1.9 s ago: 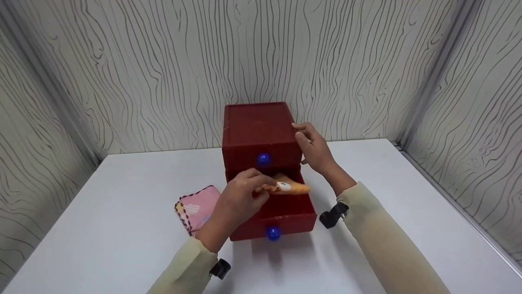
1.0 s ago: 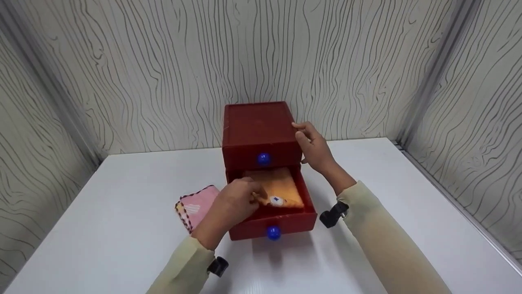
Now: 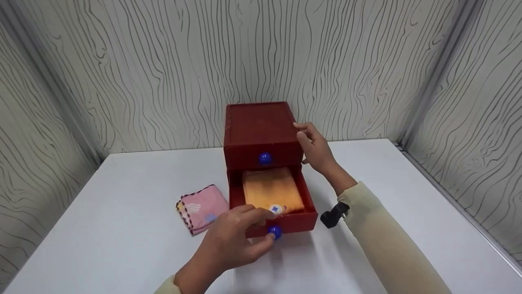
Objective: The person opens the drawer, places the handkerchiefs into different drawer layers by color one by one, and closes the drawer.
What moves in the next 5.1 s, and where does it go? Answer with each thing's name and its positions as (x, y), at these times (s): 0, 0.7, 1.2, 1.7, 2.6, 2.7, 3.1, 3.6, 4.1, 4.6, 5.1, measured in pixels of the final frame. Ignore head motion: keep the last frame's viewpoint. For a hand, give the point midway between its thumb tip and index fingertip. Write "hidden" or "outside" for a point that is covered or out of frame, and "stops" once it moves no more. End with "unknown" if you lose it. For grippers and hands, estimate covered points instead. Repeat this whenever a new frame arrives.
red drawer with blue knob: (275, 224) (275, 224) (275, 224) (275, 224) (273, 222) (272, 221) (271, 215) (270, 202) (268, 189) (266, 181) (265, 178)
left hand: (281, 236) (279, 246) (282, 247) (286, 246) (285, 240) (284, 238) (282, 231) (282, 216) (278, 201) (275, 191) (274, 187)

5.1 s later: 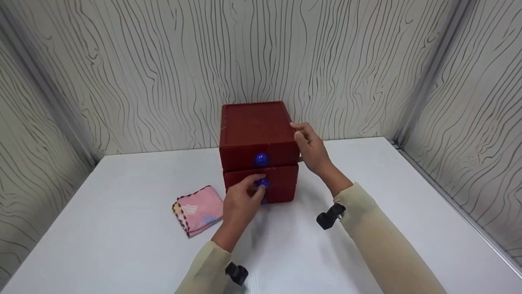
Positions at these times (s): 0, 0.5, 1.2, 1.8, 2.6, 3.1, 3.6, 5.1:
red drawer with blue knob: (270, 196) (270, 196) (270, 196) (265, 195) (264, 201) (265, 211) (266, 219) (269, 234)
left hand: (271, 188) (270, 187) (265, 204) (270, 206) (270, 214) (272, 225) (273, 234) (258, 240)

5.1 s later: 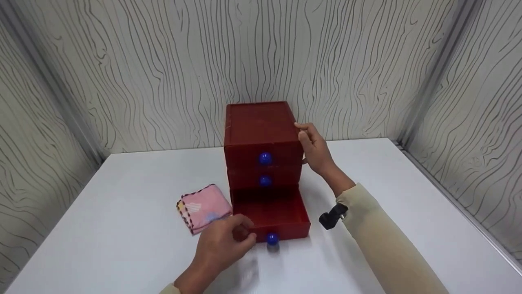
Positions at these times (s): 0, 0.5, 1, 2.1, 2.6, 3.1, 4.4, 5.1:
pink folded handkerchief: (203, 207) (203, 207) (203, 207) (207, 198) (206, 197) (225, 192) (271, 202) (263, 206)
left hand: (261, 238) (229, 229) (216, 229) (206, 215) (199, 196) (219, 190) (270, 206) (280, 211)

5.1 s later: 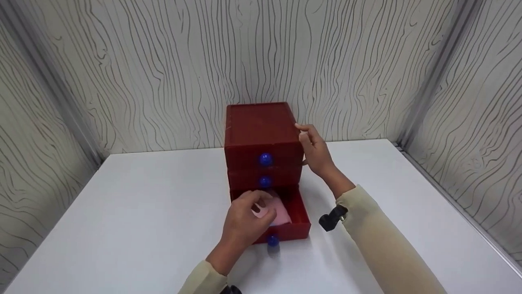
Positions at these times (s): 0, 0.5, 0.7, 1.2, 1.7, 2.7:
red drawer with blue knob: (272, 233) (272, 233) (272, 233) (271, 231) (271, 223) (267, 198)
left hand: (280, 212) (282, 241) (281, 247) (281, 249) (279, 238) (274, 211)

